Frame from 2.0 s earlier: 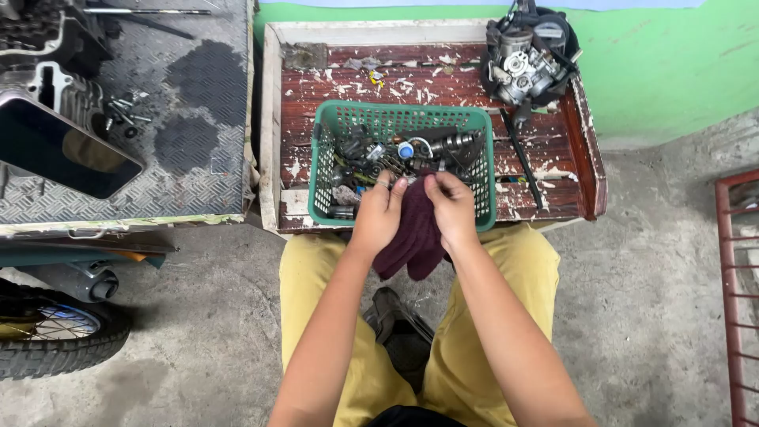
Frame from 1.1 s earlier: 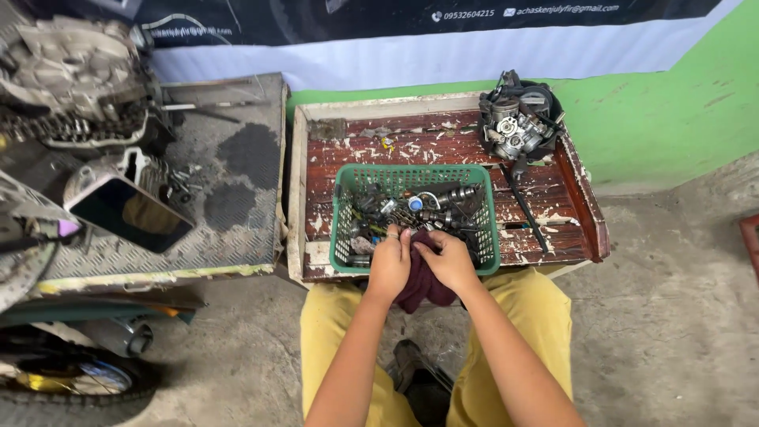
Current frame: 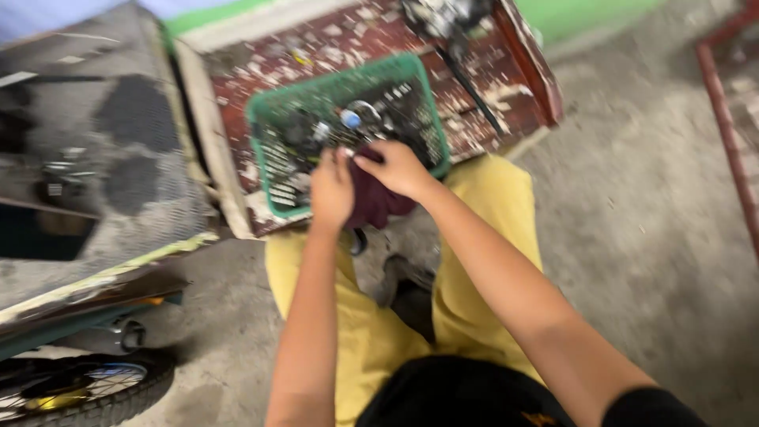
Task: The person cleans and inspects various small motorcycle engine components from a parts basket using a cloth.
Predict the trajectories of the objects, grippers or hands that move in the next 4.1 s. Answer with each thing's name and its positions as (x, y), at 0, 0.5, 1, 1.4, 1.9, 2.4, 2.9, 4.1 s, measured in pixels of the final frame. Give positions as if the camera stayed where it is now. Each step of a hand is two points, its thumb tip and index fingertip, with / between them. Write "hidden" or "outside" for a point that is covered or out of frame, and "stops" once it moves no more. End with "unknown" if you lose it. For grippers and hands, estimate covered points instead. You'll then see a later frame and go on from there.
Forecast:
left hand: (342, 150)/(341, 157) (341, 145)/(342, 153) (345, 148)/(343, 159) (338, 146)/(336, 158) (341, 147)/(339, 157) (341, 143)/(340, 156) (345, 146)/(336, 137) (354, 158)/(324, 135)
right hand: (357, 160)/(364, 155) (361, 145)/(362, 145) (362, 145)/(363, 150) (352, 150)/(364, 160) (358, 145)/(360, 159) (362, 137)/(363, 154) (359, 152)/(359, 161) (367, 143)/(363, 153)

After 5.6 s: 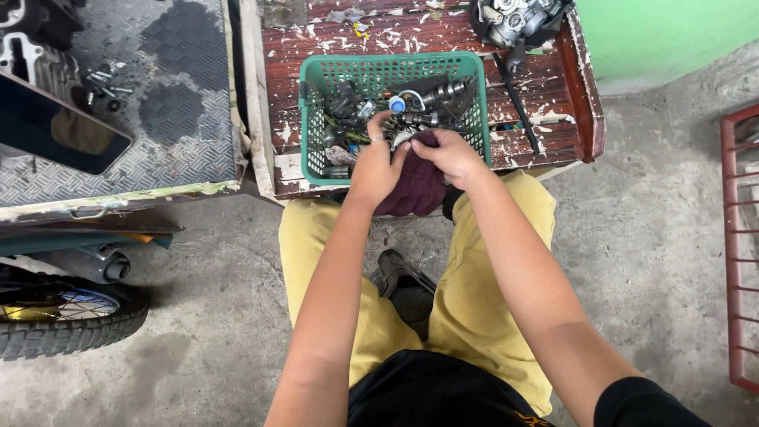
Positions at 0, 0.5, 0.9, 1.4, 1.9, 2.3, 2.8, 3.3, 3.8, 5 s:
maroon cloth: (416, 181) (417, 183) (409, 181) (405, 187) (406, 193) (416, 179) (408, 194) (404, 188) (404, 195) (413, 186)
small silver gear: (403, 141) (405, 141) (393, 138) (394, 139) (399, 143) (397, 149) (400, 146) (398, 143) (396, 152) (382, 148)
left hand: (406, 144)/(383, 113) (410, 143)/(386, 114) (396, 140)/(375, 123) (395, 140)/(384, 131) (394, 142)/(373, 121) (404, 156)/(369, 120) (389, 140)/(389, 142) (399, 137)/(391, 149) (418, 156)/(399, 137) (399, 163)/(381, 124)
right hand: (413, 144)/(410, 141) (415, 139)/(412, 140) (422, 134)/(414, 131) (414, 131)/(411, 124) (422, 116)/(419, 148) (452, 114)/(433, 110) (408, 151)/(415, 145) (407, 153)/(412, 146) (418, 155)/(414, 143) (438, 147)/(463, 117)

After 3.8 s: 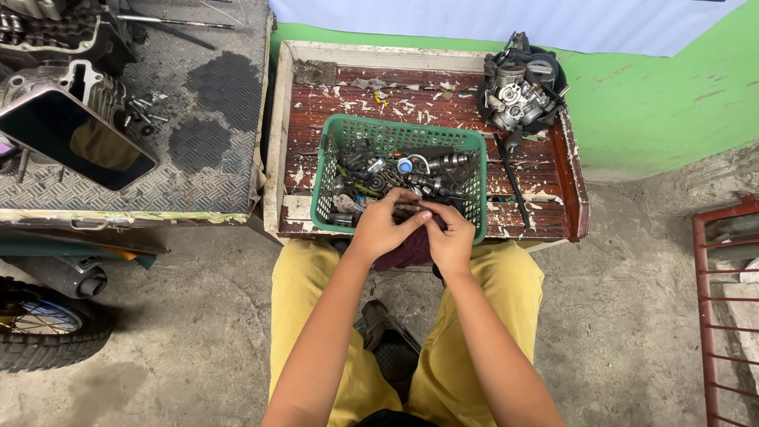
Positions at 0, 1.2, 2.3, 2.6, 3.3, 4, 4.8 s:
maroon cloth: (410, 249) (420, 242) (424, 231) (419, 232) (404, 243) (414, 238) (447, 246)
small silver gear: (408, 210) (397, 205) (394, 207) (391, 207) (393, 207) (393, 221) (396, 220)
left hand: (429, 216)/(413, 197) (411, 220)/(398, 184) (400, 199)/(400, 193) (397, 198)/(398, 193) (389, 192)/(387, 188) (382, 191)/(383, 188) (397, 204)/(397, 198)
right hand: (427, 215)/(425, 204) (446, 210)/(471, 187) (462, 191)/(452, 195) (435, 198)/(421, 205) (405, 206)/(408, 211) (435, 202)/(422, 200) (394, 251)/(401, 216)

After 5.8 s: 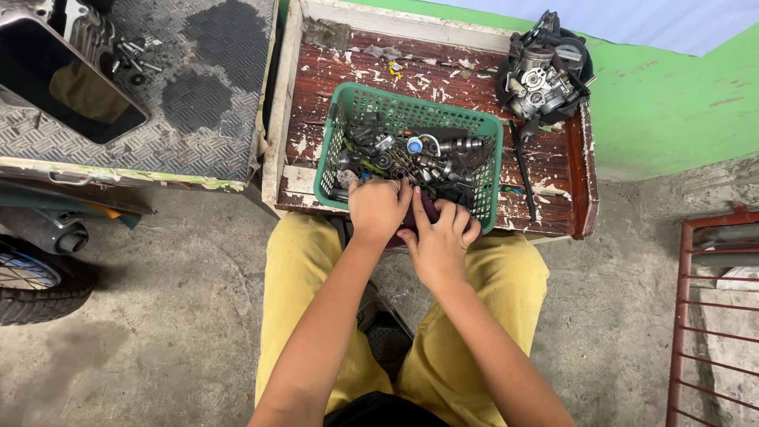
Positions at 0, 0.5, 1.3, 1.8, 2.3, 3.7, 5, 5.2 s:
maroon cloth: (423, 213) (416, 224) (415, 233) (489, 227) (409, 240) (407, 244) (418, 264) (416, 252)
right hand: (399, 231)/(416, 193) (401, 233)/(411, 196) (426, 233)/(441, 198) (528, 209)/(544, 197) (420, 238)/(417, 215) (416, 228)/(414, 217) (421, 225)/(418, 211) (423, 245)/(419, 225)

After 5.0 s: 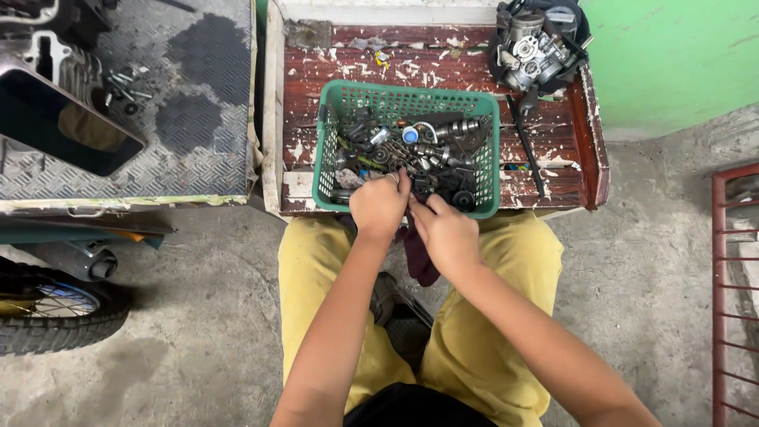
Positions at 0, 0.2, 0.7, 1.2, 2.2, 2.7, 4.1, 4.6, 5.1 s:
maroon cloth: (419, 255) (415, 244) (426, 249) (425, 265) (418, 232) (418, 256) (425, 256) (431, 251) (408, 236)
right hand: (417, 217)/(412, 202) (421, 237)/(414, 217) (425, 226)/(419, 210) (432, 223)/(417, 197) (424, 230)/(421, 205) (425, 231)/(419, 207) (435, 206)/(437, 196) (422, 227)/(428, 203) (413, 237)/(414, 222)

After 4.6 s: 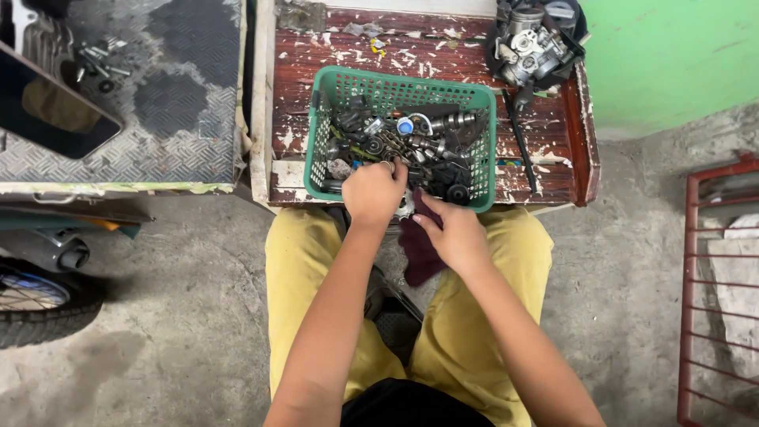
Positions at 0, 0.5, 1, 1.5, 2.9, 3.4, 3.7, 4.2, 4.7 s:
maroon cloth: (423, 242) (402, 227) (397, 232) (398, 238) (410, 237) (400, 238) (410, 255) (408, 236) (421, 241)
right hand: (415, 217)/(422, 193) (406, 227)/(407, 212) (405, 218)/(404, 199) (405, 202)/(405, 184) (409, 214)/(409, 190) (406, 228)/(403, 207) (406, 211)/(402, 194) (412, 217)/(409, 192) (419, 197)/(416, 183)

